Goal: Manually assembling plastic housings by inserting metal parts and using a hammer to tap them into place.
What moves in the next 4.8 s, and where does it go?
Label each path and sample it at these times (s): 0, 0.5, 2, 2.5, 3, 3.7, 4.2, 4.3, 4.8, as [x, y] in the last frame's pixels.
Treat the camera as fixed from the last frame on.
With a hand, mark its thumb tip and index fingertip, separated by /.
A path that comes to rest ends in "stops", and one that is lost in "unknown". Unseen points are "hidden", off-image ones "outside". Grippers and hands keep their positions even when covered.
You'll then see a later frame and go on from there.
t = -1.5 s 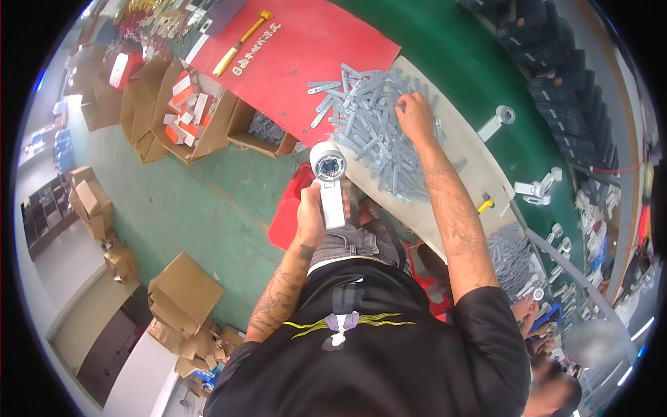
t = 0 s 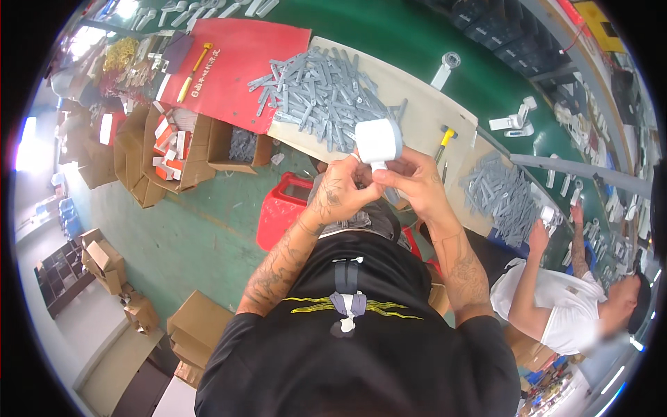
white handheld fan housing: [381, 156] [361, 152] [388, 185] [367, 150] [367, 158] [362, 155] [359, 157] [359, 159] [375, 170]
gray cover strip: [389, 190] [381, 169] [390, 183] [386, 169] [389, 174] [393, 182] [377, 173] [374, 174] [387, 172]
left hand: [378, 184]/[378, 159] [371, 166]/[370, 145] [382, 192]/[377, 176] [383, 163]/[377, 143] [384, 180]/[377, 138] [378, 170]/[375, 151] [384, 180]/[377, 150] [385, 179]/[376, 152] [372, 184]/[348, 143]
right hand: [377, 174]/[372, 151] [385, 180]/[388, 152] [392, 188]/[387, 173] [386, 173]/[392, 148] [390, 186]/[400, 158] [391, 188]/[396, 162] [393, 186]/[394, 163] [391, 185]/[392, 162] [397, 175]/[394, 168]

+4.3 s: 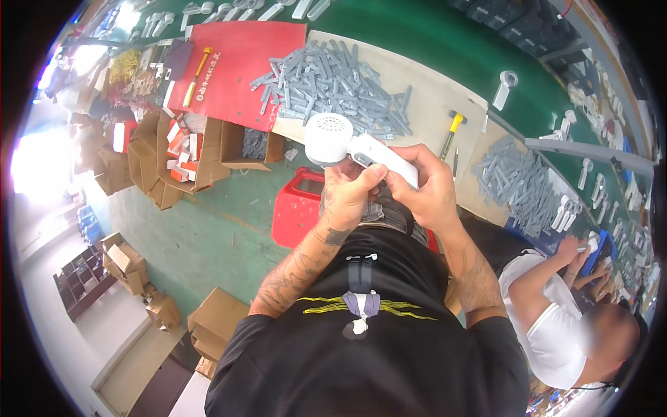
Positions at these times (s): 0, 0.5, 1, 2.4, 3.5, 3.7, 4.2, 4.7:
white handheld fan housing: [359, 149] [381, 160] [396, 187] [404, 170] [469, 56] stops
white handheld fan housing: hidden hidden hidden [338, 2] [296, 56] [301, 70] [341, 101] [366, 138]
gray cover strip: [370, 164] [392, 162] hidden [408, 168] hidden hidden hidden hidden
gray cover strip: hidden hidden hidden hidden [372, 75] [369, 76] [372, 122] [389, 168]
left hand: [381, 169]/[372, 141] [374, 175]/[346, 134] [400, 186]/[398, 172] [399, 176]/[391, 164] [316, 65]/[316, 56] [315, 81]/[322, 70] [366, 122]/[370, 109] [381, 159]/[385, 157]
right hand: [387, 175]/[388, 151] [401, 164]/[399, 157] [415, 136]/[414, 151] [414, 142]/[414, 153] [376, 77]/[379, 78] [375, 80]/[371, 73] [378, 133]/[374, 111] [380, 148]/[373, 132]

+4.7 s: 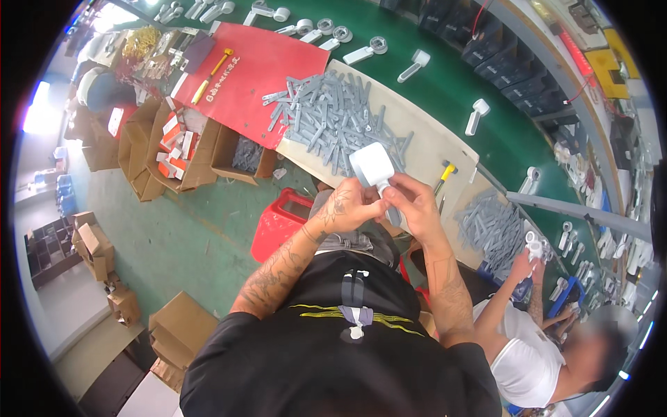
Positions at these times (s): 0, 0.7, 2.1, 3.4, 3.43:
white handheld fan housing: [379, 179] [353, 168] [370, 203] [389, 214] [388, 213]
left hand: [386, 199]/[387, 197] [360, 196]/[364, 174] [361, 209]/[366, 194] [379, 223]/[376, 218] [379, 223]/[375, 218]
right hand: [388, 190]/[383, 174] [356, 186]/[355, 162] [385, 207]/[384, 195] [412, 181]/[409, 189] [411, 180]/[408, 188]

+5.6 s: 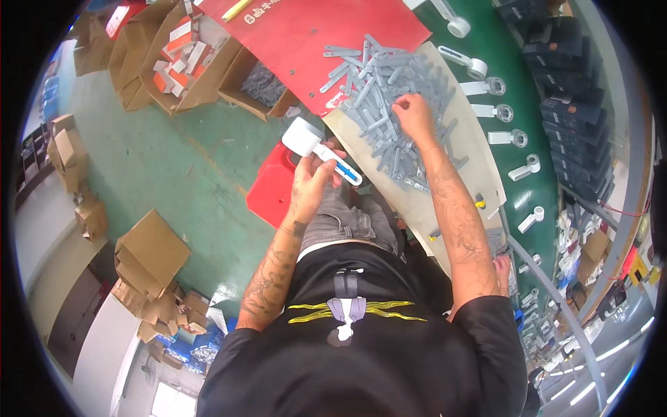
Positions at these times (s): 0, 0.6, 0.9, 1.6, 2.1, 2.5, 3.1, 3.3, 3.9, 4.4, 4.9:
white handheld fan housing: [321, 150] [397, 182] [427, 223] [442, 254] [449, 254] [453, 255] [417, 235] [416, 221] [418, 220] [522, 130] [522, 130]
white handheld fan housing: [484, 87] [484, 87] [484, 87] [484, 87] [484, 87] [484, 87] [484, 87] [484, 87] [484, 87] [484, 87] [532, 176]
gray cover strip: hidden [416, 208] [433, 237] [431, 261] [438, 255] [439, 249] [415, 224] [413, 215] [408, 220] hidden hidden
left hand: [329, 161]/[330, 146] [393, 192]/[397, 167] [418, 227]/[422, 200] [428, 253]/[431, 234] [436, 244]/[439, 224] [443, 248]/[447, 229] [400, 235]/[396, 214] [401, 223]/[392, 203] [394, 218]/[397, 202] [398, 173]/[399, 159] [395, 176]/[391, 164]
right hand: [396, 103]/[397, 103] [418, 212]/[423, 200] [431, 239]/[439, 230] [441, 254]/[449, 237] [434, 265]/[454, 254] [444, 261]/[451, 244] [421, 229]/[421, 218] [436, 202]/[429, 202] [430, 201]/[428, 202] [503, 130]/[504, 131] [487, 171]/[486, 167]

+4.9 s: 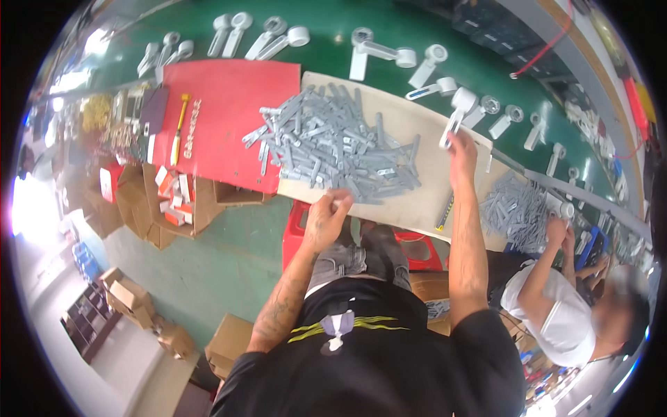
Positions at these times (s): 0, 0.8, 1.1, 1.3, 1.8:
white handheld fan housing: [456, 116] [300, 201] [295, 200] [295, 198] [311, 189]
gray cover strip: hidden hidden hidden [320, 94] [341, 186]
left hand: [352, 202]/[348, 193] [308, 209]/[308, 194] [305, 208]/[304, 193] [304, 208]/[303, 192] [319, 198]/[321, 176]
right hand: [451, 133]/[451, 129] [349, 102]/[348, 101] [335, 98]/[336, 95] [320, 94]/[319, 85] [358, 192]/[351, 175]

